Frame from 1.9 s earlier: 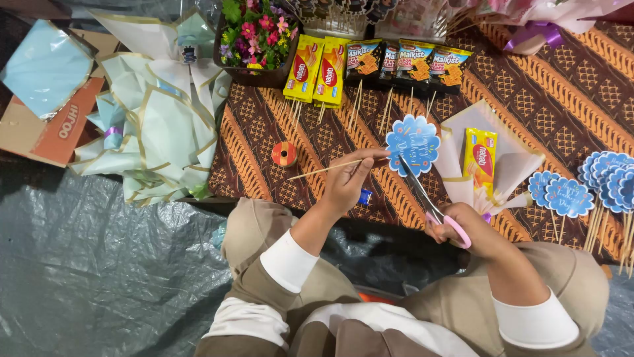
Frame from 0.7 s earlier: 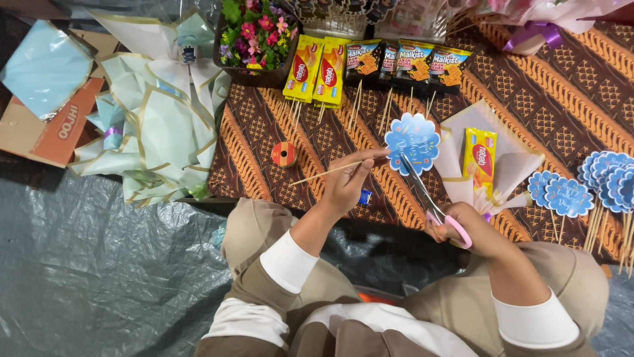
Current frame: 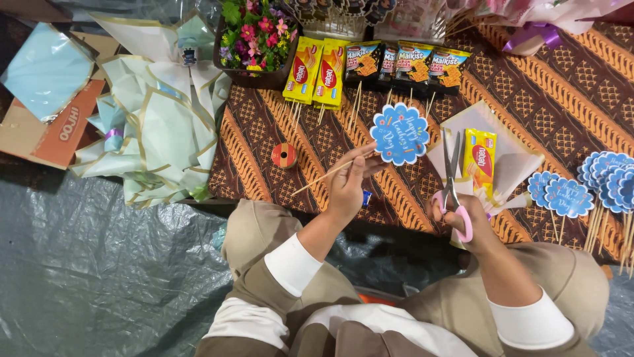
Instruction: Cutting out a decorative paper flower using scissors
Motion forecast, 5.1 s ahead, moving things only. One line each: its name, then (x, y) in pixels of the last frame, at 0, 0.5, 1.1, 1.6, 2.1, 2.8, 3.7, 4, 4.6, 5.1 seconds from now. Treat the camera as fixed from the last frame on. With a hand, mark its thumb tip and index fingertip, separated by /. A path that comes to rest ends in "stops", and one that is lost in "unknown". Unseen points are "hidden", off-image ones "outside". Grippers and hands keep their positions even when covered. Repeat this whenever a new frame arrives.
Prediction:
blue paper flower topper on a stick: (399, 134) (437, 158) (422, 178) (404, 165) (392, 161) stops
pink-handled scissors: (451, 184) (498, 170) (486, 166) (487, 165) (432, 191) (426, 193) stops
left hand: (360, 155)/(376, 145) (401, 186)/(411, 171) (412, 188)/(414, 181) (413, 186)/(406, 189) (403, 179)/(398, 183) stops
right hand: (443, 218)/(433, 219) (454, 181)/(453, 181) (443, 189)/(443, 184) (479, 184)/(454, 207) (415, 218)/(415, 229) (412, 215)/(413, 232) (409, 216)/(412, 232) (411, 215)/(414, 231) (409, 213)/(413, 230) (407, 212)/(413, 231)

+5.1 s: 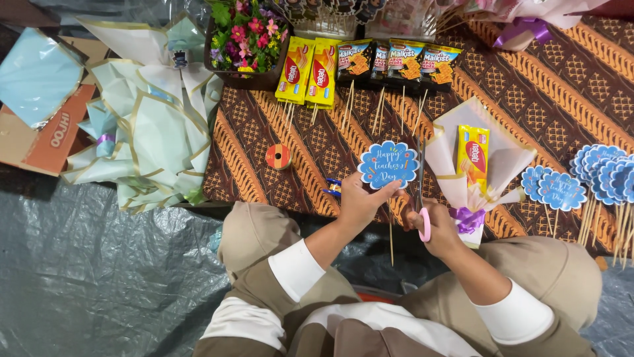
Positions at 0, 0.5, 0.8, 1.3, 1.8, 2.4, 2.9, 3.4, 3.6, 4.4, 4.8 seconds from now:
blue paper flower topper on a stick: (388, 166) (386, 165) (388, 166) (389, 169) (390, 169) (385, 163) (392, 162) (414, 189) (430, 178) (425, 169) (390, 139)
pink-handled scissors: (420, 191) (426, 193) (419, 195) (419, 194) (417, 193) (433, 187) (439, 182) (490, 176) (502, 177) (501, 186) (441, 187)
left hand: (403, 183)/(397, 185) (398, 183)/(393, 180) (400, 183)/(394, 182) (401, 186)/(397, 183) (402, 186)/(397, 184) (393, 179)/(388, 180) (393, 178)/(385, 172) (405, 207)/(404, 194) (394, 186)/(409, 166) (393, 173)/(401, 162) (355, 149)/(364, 141)
right hand: (404, 213)/(410, 232) (411, 213)/(409, 228) (403, 217)/(407, 232) (404, 215)/(405, 231) (405, 214)/(407, 232) (416, 206)/(419, 224) (420, 201)/(428, 224) (440, 192)/(442, 195) (455, 188)/(454, 190) (442, 190)/(446, 197) (435, 225)/(429, 233)

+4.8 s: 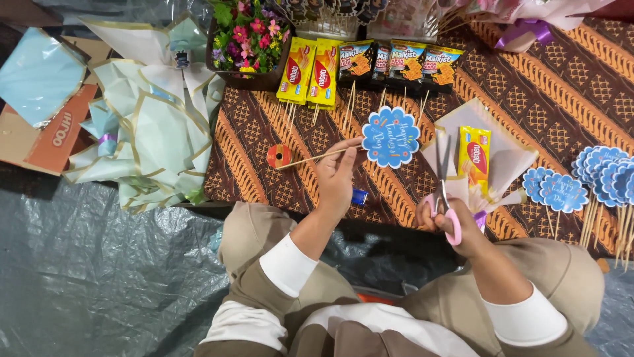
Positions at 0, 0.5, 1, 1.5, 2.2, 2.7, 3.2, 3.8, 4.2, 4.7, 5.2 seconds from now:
blue paper flower topper on a stick: (390, 138) (384, 141) (392, 151) (394, 156) (397, 161) (397, 162) (398, 167) (397, 172) stops
pink-handled scissors: (442, 185) (418, 207) (421, 209) (420, 213) (421, 216) (419, 217) (418, 221) stops
left hand: (355, 147)/(365, 140) (349, 146)/(353, 134) (355, 148)/(361, 134) (360, 149)/(365, 134) (361, 152)/(367, 135) (362, 151)/(368, 136) (365, 153)/(370, 136) (370, 154)/(377, 136) stops
right hand: (435, 223)/(429, 232) (419, 235)/(430, 245) (428, 235)/(435, 249) (426, 237)/(436, 250) (425, 240)/(438, 252) (425, 242)/(439, 252) (423, 244)/(438, 254) (424, 247)/(441, 258) stops

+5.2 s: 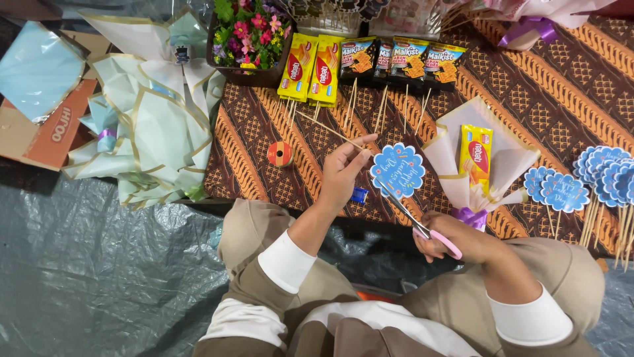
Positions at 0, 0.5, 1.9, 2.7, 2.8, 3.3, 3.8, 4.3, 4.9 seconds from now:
blue paper flower topper on a stick: (397, 171) (397, 164) (398, 165) (398, 164) (398, 165) (397, 167) (397, 165) (397, 160) (398, 155)

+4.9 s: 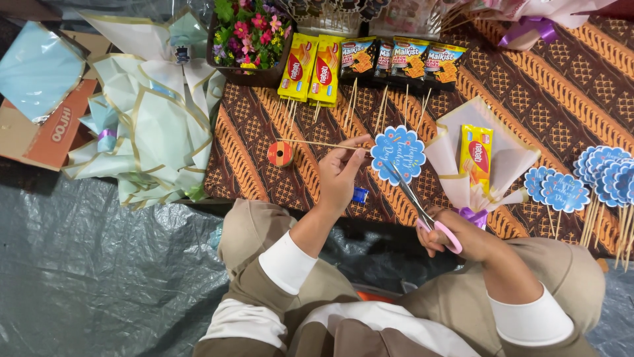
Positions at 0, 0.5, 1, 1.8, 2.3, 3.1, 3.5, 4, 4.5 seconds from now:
blue paper flower topper on a stick: (398, 155) (398, 152) (399, 151) (391, 143) (392, 143) (437, 174) (408, 197) (387, 172) (388, 175)
pink-handled scissors: (421, 211) (423, 209) (424, 208) (424, 205) (465, 176) (513, 177) (474, 176) (433, 191) (422, 199)
left hand: (361, 153)/(368, 142) (362, 150)/(371, 146) (361, 150)/(371, 149) (353, 149)/(365, 146) (355, 152)/(365, 150) (403, 181)/(414, 157) (409, 204)/(409, 188) (394, 174)/(388, 167) (395, 178)/(389, 173)
right hand: (431, 238)/(440, 252) (431, 237)/(441, 251) (433, 236)/(441, 250) (436, 237)/(437, 245) (437, 199)/(428, 216) (456, 192)/(457, 183) (428, 205)/(438, 206) (423, 216)/(421, 231) (418, 224)/(417, 238)

